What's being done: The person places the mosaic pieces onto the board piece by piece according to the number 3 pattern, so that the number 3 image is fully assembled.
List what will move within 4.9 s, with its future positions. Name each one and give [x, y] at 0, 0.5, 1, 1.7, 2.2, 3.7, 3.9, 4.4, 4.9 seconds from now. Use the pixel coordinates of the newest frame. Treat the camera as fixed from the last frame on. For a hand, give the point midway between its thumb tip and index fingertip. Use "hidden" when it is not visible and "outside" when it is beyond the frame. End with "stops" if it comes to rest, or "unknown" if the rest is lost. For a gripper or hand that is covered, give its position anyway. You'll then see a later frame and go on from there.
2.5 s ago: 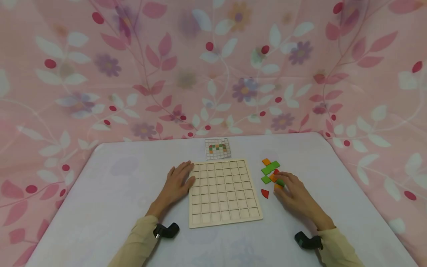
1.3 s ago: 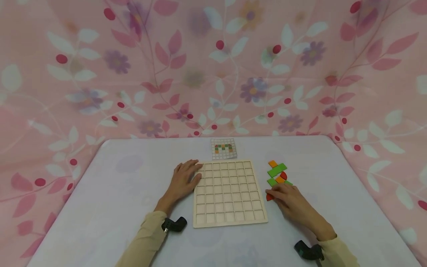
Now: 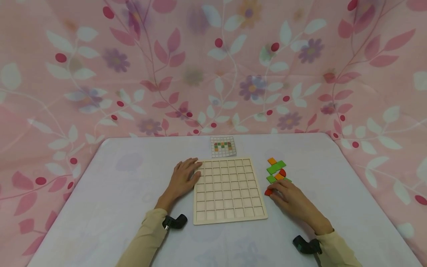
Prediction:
red quarter-circle mosaic piece: [269, 192] [265, 183] [264, 180] [257, 176] [248, 173] [241, 176] stops
right hand: [268, 195] [263, 187] [260, 185] [252, 180] [244, 176] [237, 178] stops

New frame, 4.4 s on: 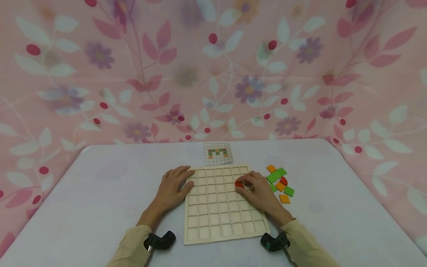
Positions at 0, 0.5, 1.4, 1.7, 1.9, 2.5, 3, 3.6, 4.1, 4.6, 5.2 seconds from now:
right hand: [235, 188] [235, 188] [235, 187] [236, 187] [237, 186] [257, 170] [276, 164] [283, 168] stops

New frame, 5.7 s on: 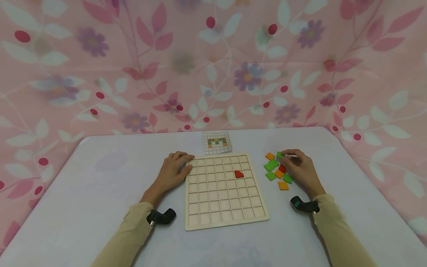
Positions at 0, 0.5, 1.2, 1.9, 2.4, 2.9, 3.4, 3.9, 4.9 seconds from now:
green square mosaic piece: [280, 155] [273, 155] [262, 160] [254, 166] [247, 173] [244, 176] [241, 181] stops
right hand: [282, 157] [274, 156] [262, 162] [254, 168] [247, 175] [243, 178] [241, 183] stops

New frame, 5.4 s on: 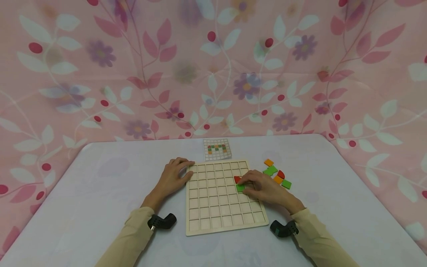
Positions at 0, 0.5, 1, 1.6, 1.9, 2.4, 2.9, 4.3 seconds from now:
right hand: [240, 190] [245, 183] [255, 171] [270, 160] [271, 159] [268, 162] stops

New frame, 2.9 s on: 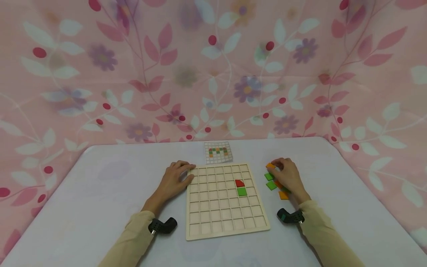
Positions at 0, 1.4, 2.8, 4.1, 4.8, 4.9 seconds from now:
orange square mosaic piece: [271, 167] [269, 167] [256, 177] [247, 186] [246, 189] [245, 190]
right hand: [270, 167] [267, 167] [253, 178] [245, 189] [244, 191] [243, 192]

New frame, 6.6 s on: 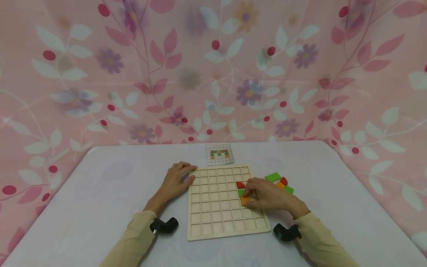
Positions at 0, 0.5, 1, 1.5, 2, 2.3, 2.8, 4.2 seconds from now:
right hand: [244, 204] [243, 205] [243, 205] [243, 206] [243, 206] [243, 205] [246, 200] [273, 173]

